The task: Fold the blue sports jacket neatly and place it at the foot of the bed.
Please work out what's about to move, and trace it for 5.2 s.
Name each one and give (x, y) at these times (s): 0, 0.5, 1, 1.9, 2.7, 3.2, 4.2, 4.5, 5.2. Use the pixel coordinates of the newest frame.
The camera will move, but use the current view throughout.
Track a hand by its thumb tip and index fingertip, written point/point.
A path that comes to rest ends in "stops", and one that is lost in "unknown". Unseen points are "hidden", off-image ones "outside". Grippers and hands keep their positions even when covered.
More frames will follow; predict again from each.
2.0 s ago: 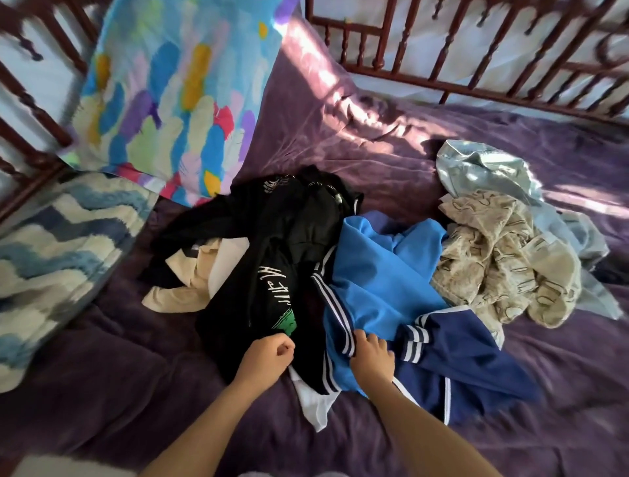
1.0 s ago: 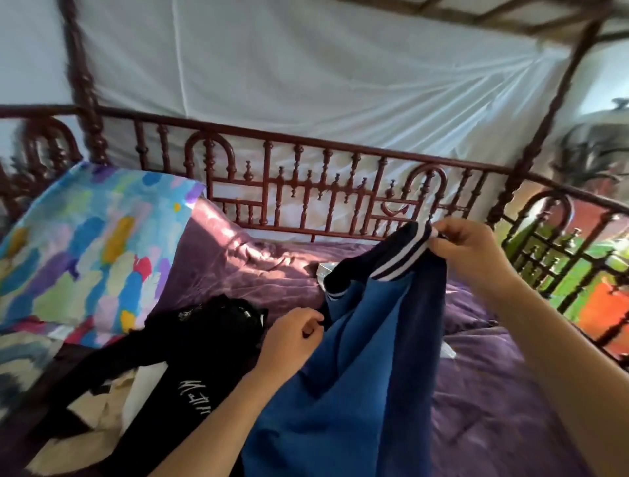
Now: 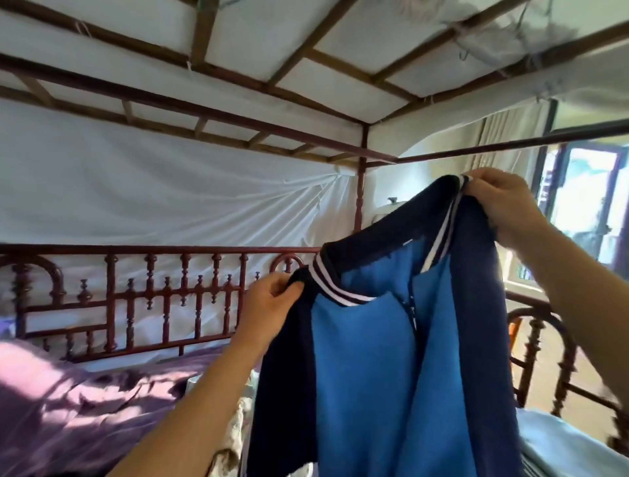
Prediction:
blue sports jacket: (388, 349) (325, 318) outside outside outside outside outside outside outside
left hand: (302, 282)/(306, 287) (239, 163)/(245, 165) outside outside outside outside outside outside outside
right hand: (455, 181)/(455, 183) (416, 171)/(418, 177) (276, 456)/(274, 461) (210, 456)/(220, 421) outside outside outside outside outside

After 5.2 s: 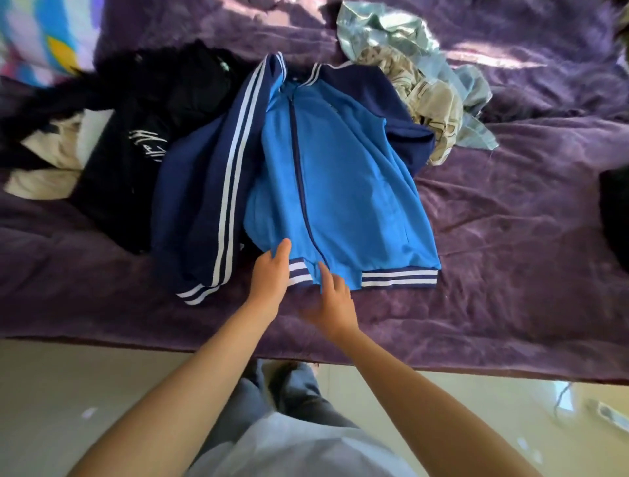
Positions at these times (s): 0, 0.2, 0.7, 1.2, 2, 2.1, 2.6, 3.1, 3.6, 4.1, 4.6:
blue sports jacket: (305, 182) (302, 179) (300, 178) (297, 181) (304, 190) (303, 184) (314, 179) (305, 200) (311, 221) (309, 221) (306, 219)
left hand: (288, 240)/(298, 254) (273, 246)/(277, 249) (293, 246)/(276, 242) (171, 292)/(169, 290) (210, 306)/(199, 282) (199, 305)/(191, 281) (157, 292)/(161, 282) (224, 304)/(201, 292) (188, 347)/(176, 338) (243, 293)/(219, 263) (254, 197)/(230, 165)
right hand: (301, 306)/(320, 262) (329, 266)/(323, 262) (340, 229)/(343, 240) (304, 261)/(305, 249) (420, 285)/(426, 285) (418, 283)/(424, 283) (496, 256)/(491, 273) (432, 293)/(433, 302) (473, 316)/(470, 324) (432, 299)/(445, 284) (452, 228)/(464, 221)

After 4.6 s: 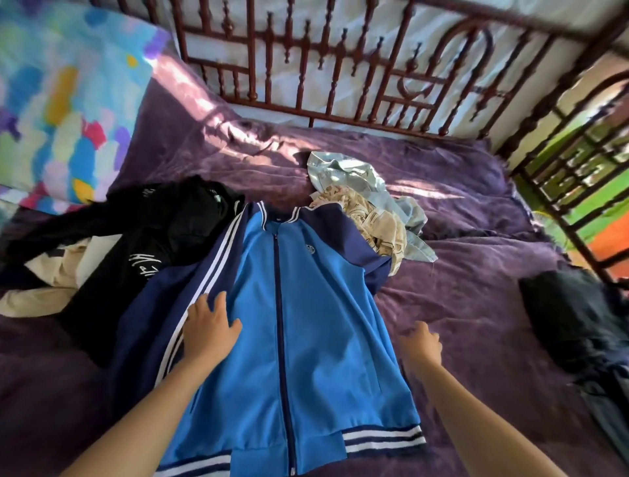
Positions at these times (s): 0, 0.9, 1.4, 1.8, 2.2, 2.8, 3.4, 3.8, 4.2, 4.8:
blue sports jacket: (280, 334) (271, 314) (314, 271) (312, 284) (321, 281) (345, 272) (352, 286) (318, 301) (294, 300) (268, 314)
left hand: (236, 317)/(217, 290) (315, 282)/(299, 268) (367, 261)/(356, 242) (380, 302)/(374, 284) (381, 312)/(373, 295) (384, 334)/(374, 318) (378, 295)/(370, 299) (329, 218)/(327, 228) (263, 266)/(268, 267) (194, 378)/(155, 357)
right hand: (403, 339)/(413, 331) (362, 283)/(368, 290) (485, 255)/(483, 243) (467, 324)/(472, 323) (445, 285)/(456, 281) (543, 262)/(545, 263) (487, 199)/(480, 194) (338, 214)/(338, 208) (340, 272)/(340, 269) (310, 320)/(312, 321)

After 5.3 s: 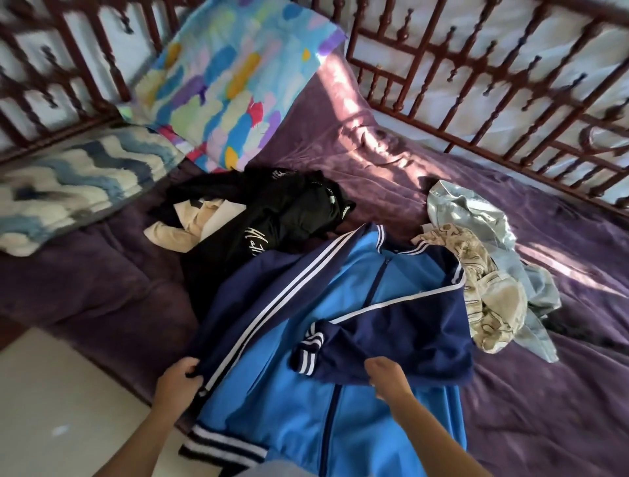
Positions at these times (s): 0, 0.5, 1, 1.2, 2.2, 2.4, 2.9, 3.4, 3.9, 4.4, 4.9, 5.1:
blue sports jacket: (339, 354) (350, 357) (358, 362) (358, 362) (363, 329) (359, 318) (373, 303) (374, 298) (373, 300) (370, 298) (357, 333) (357, 331)
left hand: (198, 381)/(196, 365) (174, 228)/(175, 218) (330, 369)/(330, 374) (293, 360)/(292, 366) (309, 288)/(309, 277) (284, 266)/(281, 262) (341, 246)/(327, 236) (357, 231)/(347, 214) (348, 235)/(343, 226) (314, 220)/(322, 212) (326, 276)/(305, 266) (313, 274)/(288, 266)
right hand: (375, 367)/(382, 369) (370, 364)/(368, 366) (467, 422)/(439, 424) (435, 416)/(428, 427) (437, 332)/(451, 329) (417, 303)/(429, 296) (438, 284)/(448, 269) (442, 255)/(454, 245) (474, 261)/(472, 260) (504, 292)/(503, 283) (453, 381)/(445, 348) (452, 364)/(450, 347)

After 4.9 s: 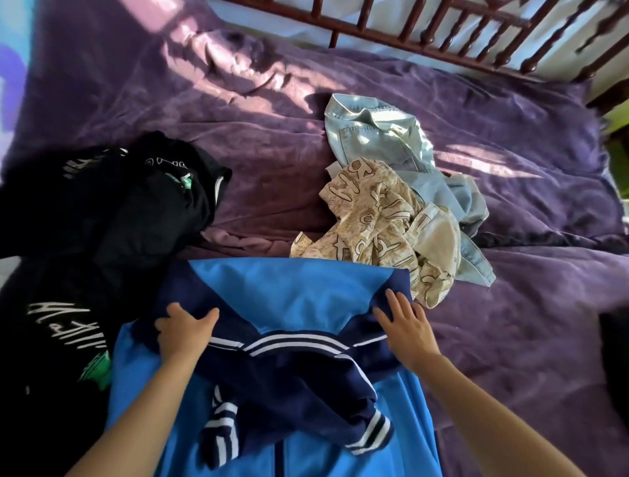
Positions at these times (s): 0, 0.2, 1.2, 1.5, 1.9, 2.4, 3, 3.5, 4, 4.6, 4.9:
blue sports jacket: (280, 369) (280, 366) (278, 392) (281, 436) (277, 448) (275, 439) (277, 463) outside outside outside outside
left hand: (213, 310)/(178, 305) (195, 312)/(154, 313) (158, 327)/(170, 302) outside/(166, 444) (177, 427)/(190, 354) (177, 392)/(181, 357) outside outside/(218, 468) (235, 471)/(220, 428) outside/(295, 452) outside/(296, 469)
right hand: (406, 369)/(389, 329) (401, 349)/(395, 331) (412, 330)/(405, 316) (421, 469)/(407, 441) (380, 394)/(370, 352) (391, 368)/(379, 357) outside outside (344, 474)/(356, 431) outside outside

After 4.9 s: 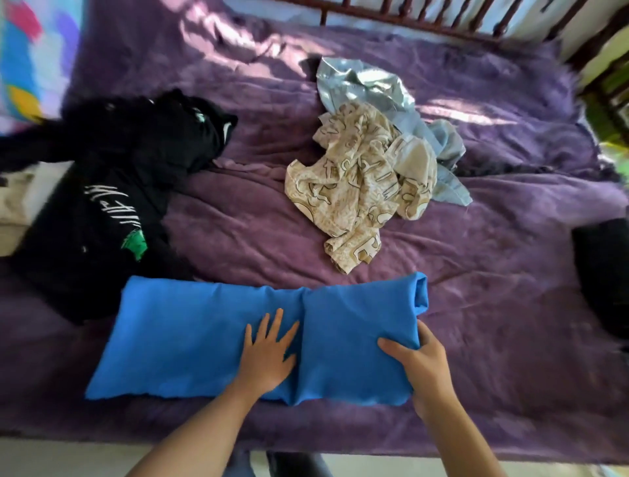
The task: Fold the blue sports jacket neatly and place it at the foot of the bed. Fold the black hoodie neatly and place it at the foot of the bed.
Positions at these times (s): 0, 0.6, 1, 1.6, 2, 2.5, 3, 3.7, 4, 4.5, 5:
blue sports jacket: (265, 341) (200, 345) (178, 340) (190, 327) (218, 317) (560, 355) outside outside outside stops
left hand: (296, 358)/(295, 335) (159, 336)/(145, 315) (106, 333)/(87, 292) (153, 422)/(170, 335) (209, 409)/(204, 337) (461, 372)/(459, 325) (526, 318)/(512, 278) outside outside outside outside/(618, 254)
right hand: (374, 344)/(386, 323) (135, 382)/(147, 371) (179, 429)/(225, 331) (240, 414)/(217, 329) (297, 376)/(258, 339) outside/(612, 397) outside outside outside outside outside

